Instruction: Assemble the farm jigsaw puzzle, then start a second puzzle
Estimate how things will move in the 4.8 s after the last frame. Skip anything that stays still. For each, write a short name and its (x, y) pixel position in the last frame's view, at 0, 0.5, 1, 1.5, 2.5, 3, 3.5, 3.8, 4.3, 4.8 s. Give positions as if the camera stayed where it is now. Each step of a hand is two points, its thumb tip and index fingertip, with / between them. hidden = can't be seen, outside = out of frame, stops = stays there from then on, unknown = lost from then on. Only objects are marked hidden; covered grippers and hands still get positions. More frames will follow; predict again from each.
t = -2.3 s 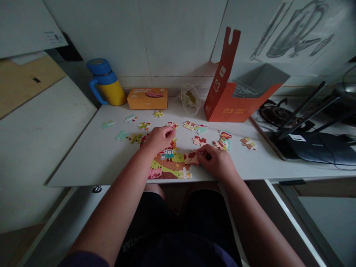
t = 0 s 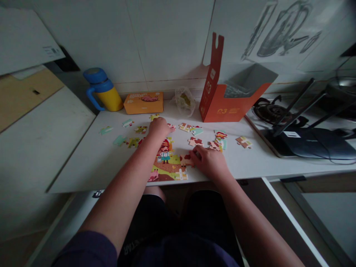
pink cow-face puzzle piece: (171, 128) (172, 127) (179, 136) (179, 148) stops
brown-spotted cow back puzzle piece: (195, 142) (195, 142) (195, 142) (195, 142) (195, 142) (195, 141) (194, 142) (188, 148) stops
left hand: (174, 130)/(164, 126) (175, 133)/(170, 127) (181, 131)/(180, 129) (179, 145)/(179, 143) (176, 141)/(176, 141) (174, 137)/(173, 139) (176, 141)/(174, 142) stops
right hand: (192, 153)/(195, 154) (192, 152)/(195, 154) (193, 152)/(195, 154) (193, 152)/(196, 155) (194, 151)/(196, 154) (199, 146)/(200, 141) (197, 145)/(200, 142) (192, 144)/(192, 144) (191, 149)/(193, 147) (220, 145)/(222, 148)

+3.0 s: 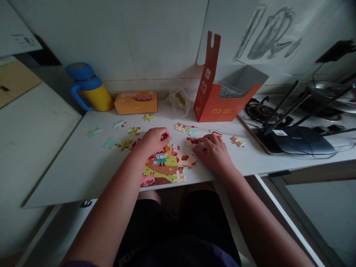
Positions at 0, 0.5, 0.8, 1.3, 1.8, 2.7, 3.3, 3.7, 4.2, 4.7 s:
brown-spotted cow back puzzle piece: (191, 142) (190, 143) (185, 150) stops
cow rump puzzle piece with yellow edge: (210, 145) (210, 145) (210, 145) (210, 145) (210, 145) (217, 145) (214, 146) (197, 145) stops
right hand: (196, 147)/(196, 142) (194, 146)/(196, 142) (189, 145)/(189, 145) (187, 150)/(189, 148) (217, 145)/(218, 148) (213, 149)/(219, 142) (215, 146)/(216, 149) (200, 143)/(202, 148) (199, 144)/(204, 151) (197, 145)/(203, 150)

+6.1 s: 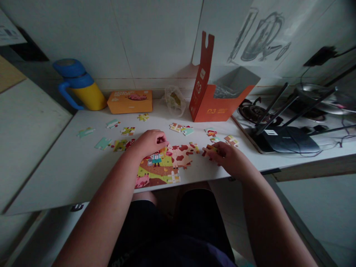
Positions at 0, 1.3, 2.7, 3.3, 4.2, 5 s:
brown-spotted cow hindquarters puzzle piece: (210, 151) (193, 157) stops
mint puzzle piece with red roof edge: (215, 140) (215, 140) (214, 141) (193, 131) (209, 130) (213, 134)
left hand: (167, 143)/(164, 145) (167, 143)/(164, 144) (161, 130)/(158, 132) (153, 124)/(150, 129) (153, 125)/(151, 131) (145, 120)/(144, 127)
right hand: (208, 153)/(209, 153) (197, 158)/(195, 155) (213, 146)/(220, 145) (196, 133)/(196, 133) (207, 127)/(212, 126) (184, 129)/(186, 124)

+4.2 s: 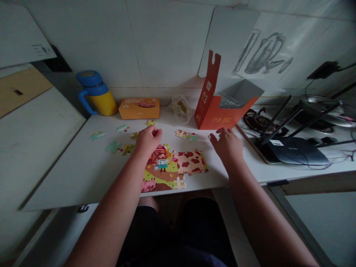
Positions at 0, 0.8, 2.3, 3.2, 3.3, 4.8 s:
mint puzzle piece with red roof edge: (214, 137) (218, 142) (218, 142) (209, 142) (209, 142) (165, 140)
red barn roof puzzle piece: (214, 139) (214, 139) (214, 139) (208, 137) (208, 137) (153, 136)
mint green sky puzzle piece: (192, 137) (189, 132) (163, 138) (160, 138) stops
left hand: (161, 131)/(158, 136) (153, 126)/(152, 132) stops
right hand: (212, 135)/(217, 133) (190, 135)/(192, 131) (162, 141)/(160, 138) unknown

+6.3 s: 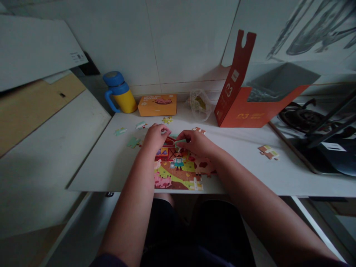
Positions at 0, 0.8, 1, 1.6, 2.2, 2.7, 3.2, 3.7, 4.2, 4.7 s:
mint puzzle piece with red roof edge: (180, 143) (158, 133) (157, 134) (149, 128) (147, 143) (148, 140) (153, 130) (157, 136) stops
left hand: (169, 131)/(169, 131) (157, 133)/(153, 130) (156, 135)/(154, 133) (142, 125)/(143, 124) (144, 139)/(146, 138) (147, 137)/(148, 136) (151, 130)/(150, 126) (155, 135)/(156, 133) (157, 137)/(157, 134) (158, 138)/(157, 136)
right hand: (178, 144)/(178, 142) (179, 138)/(179, 139) (179, 139)/(179, 141) (180, 140)/(179, 142) (179, 139)/(179, 141) (179, 139)/(179, 141) (179, 139)/(179, 142) (180, 140)/(179, 142) (179, 140)/(179, 142) (183, 135)/(183, 137)

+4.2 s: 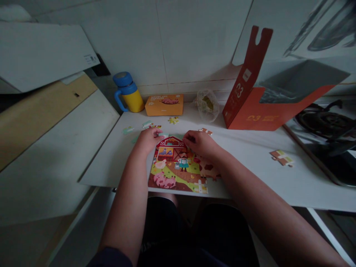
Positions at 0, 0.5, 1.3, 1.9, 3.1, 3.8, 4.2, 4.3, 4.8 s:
brown and yellow fence puzzle piece: (205, 131) (205, 132) (204, 133) (213, 151) (237, 196) (224, 186) stops
left hand: (162, 137)/(162, 134) (164, 138)/(163, 136) (156, 129)/(157, 131) (159, 129)/(159, 131) (162, 130)/(161, 131) stops
right hand: (185, 141)/(184, 143) (188, 136)/(188, 138) (204, 136)/(209, 135) (214, 151)/(216, 147) (238, 192)/(238, 188) (225, 188)/(224, 181) (227, 186)/(228, 181) (229, 186)/(234, 186) (229, 190)/(230, 178)

